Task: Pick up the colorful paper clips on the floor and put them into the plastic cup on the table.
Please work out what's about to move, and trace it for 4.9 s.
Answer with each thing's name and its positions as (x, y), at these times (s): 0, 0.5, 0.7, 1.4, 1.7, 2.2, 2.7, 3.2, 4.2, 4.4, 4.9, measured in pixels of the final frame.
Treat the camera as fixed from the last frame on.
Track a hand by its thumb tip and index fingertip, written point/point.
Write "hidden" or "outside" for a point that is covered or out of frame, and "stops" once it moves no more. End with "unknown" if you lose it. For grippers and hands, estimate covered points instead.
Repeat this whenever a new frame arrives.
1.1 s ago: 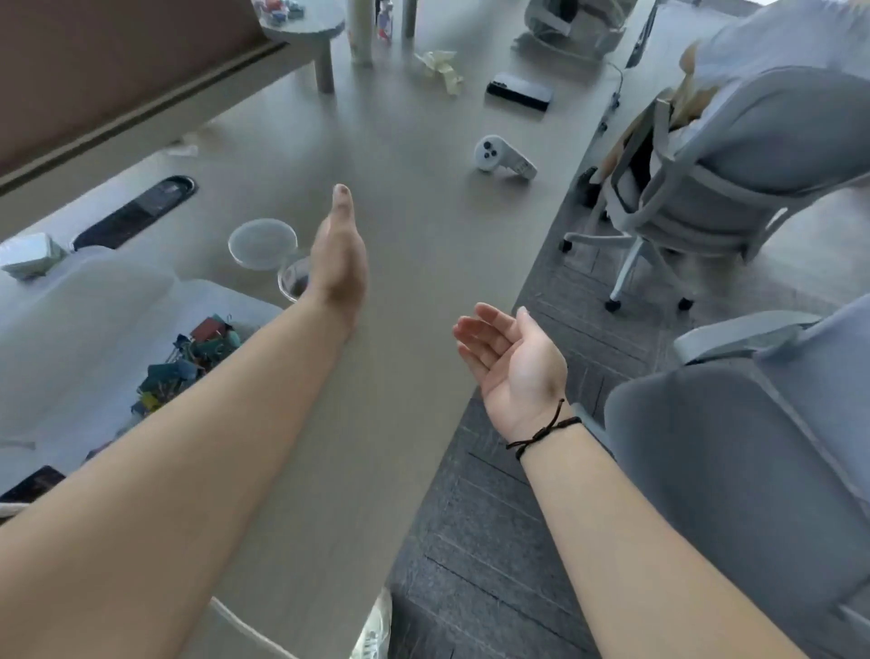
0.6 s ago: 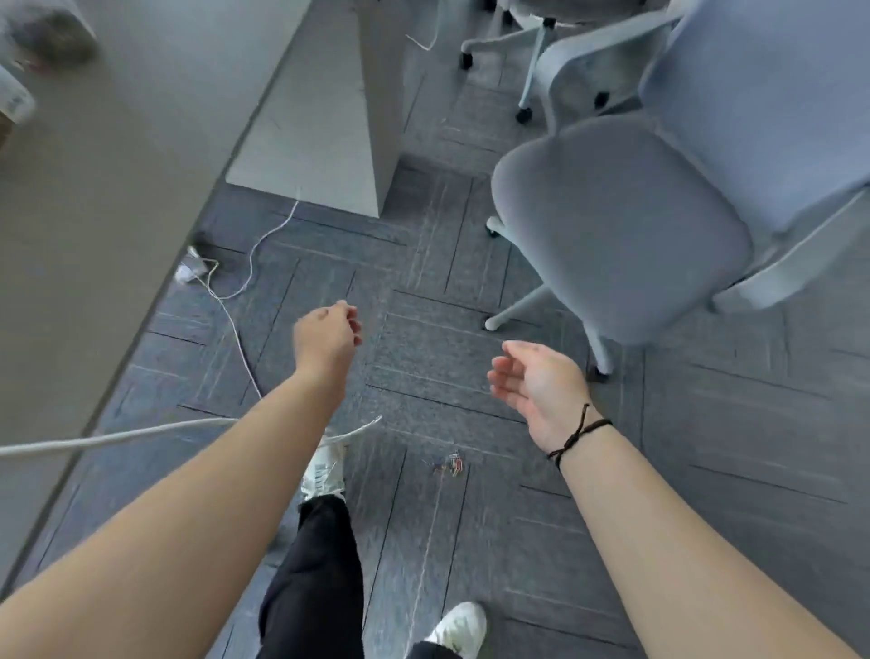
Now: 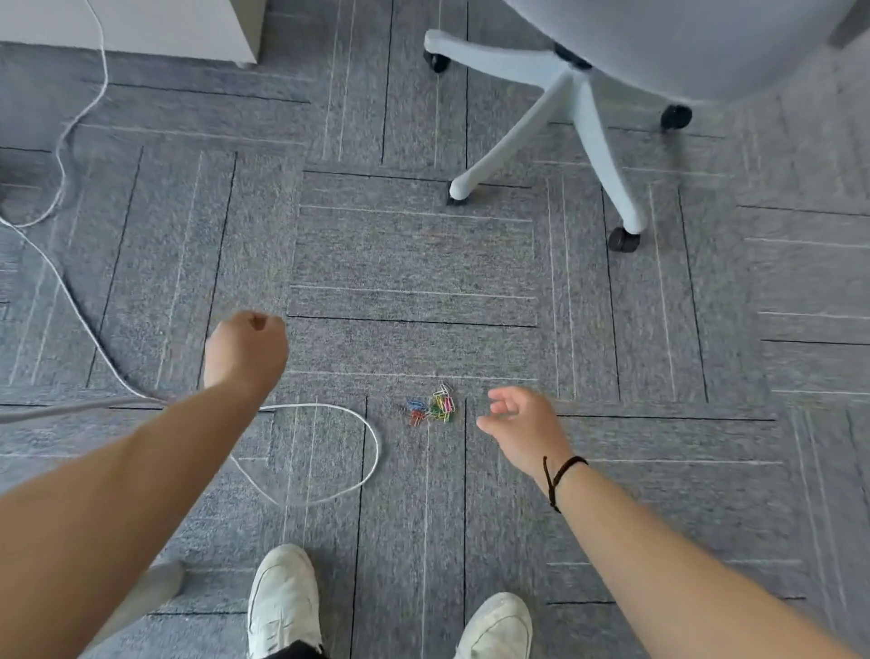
bunch of colorful paper clips: (431, 406) (428, 409) (428, 411) (417, 418) (417, 416) (421, 424) (395, 394) (387, 393) (390, 398) (396, 402) (384, 399)
left hand: (266, 319)/(276, 332) (417, 425)/(421, 394) (423, 425)/(423, 395) (396, 405)/(406, 398) (390, 371)/(395, 369) (387, 358)/(413, 373) (400, 372)/(412, 381) (394, 369)/(398, 380) (395, 373)/(411, 384) (401, 377)/(416, 389) (393, 373)/(405, 385)
right hand: (478, 418)/(486, 395) (423, 424)/(450, 382) (427, 423)/(439, 388) (404, 430)/(423, 385) (406, 419)/(412, 399) (421, 408)/(422, 406) (427, 387)/(416, 372) (427, 425)/(427, 397) (430, 423)/(429, 425) (418, 405)/(417, 403) (435, 378)/(430, 369)

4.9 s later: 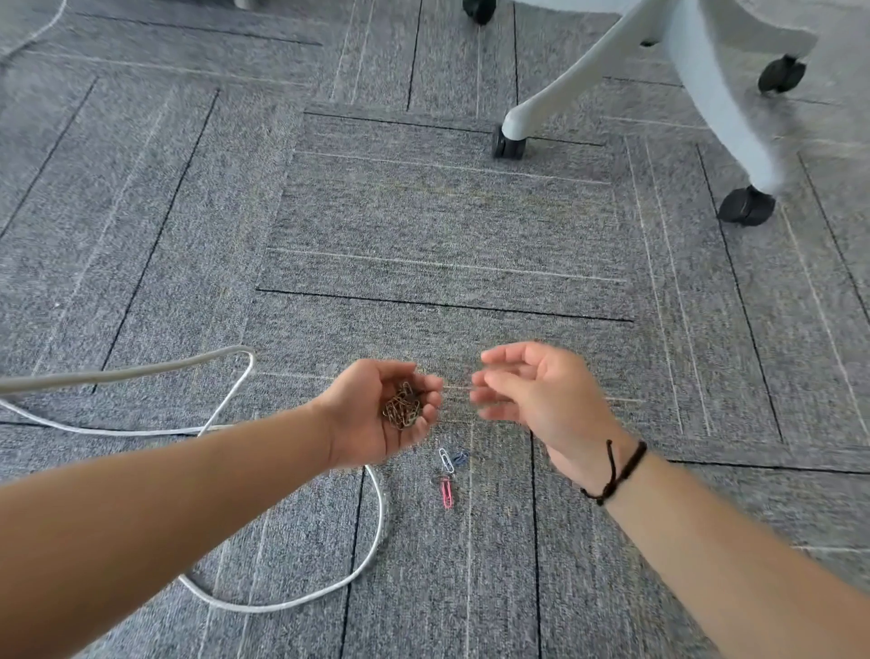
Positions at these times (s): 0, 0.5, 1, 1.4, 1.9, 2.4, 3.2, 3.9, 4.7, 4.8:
bunch of colorful paper clips: (402, 406) (396, 396) (395, 401) (411, 418) (394, 398) (385, 390) (399, 403) (375, 350) hidden hidden
left hand: (416, 373)/(438, 392) (406, 360)/(427, 380) (405, 368)/(428, 385) (431, 382)/(454, 400) (406, 367)/(432, 383) (396, 361)/(422, 375) (408, 371)/(437, 389) (368, 307)/(393, 302) unknown
right hand: (491, 379)/(483, 364) (434, 485)/(432, 455) (455, 460)/(454, 468) (428, 425)/(425, 405) (488, 471)/(479, 456) (468, 466)/(475, 475) (449, 441)/(449, 452) (614, 323)/(577, 340) unknown

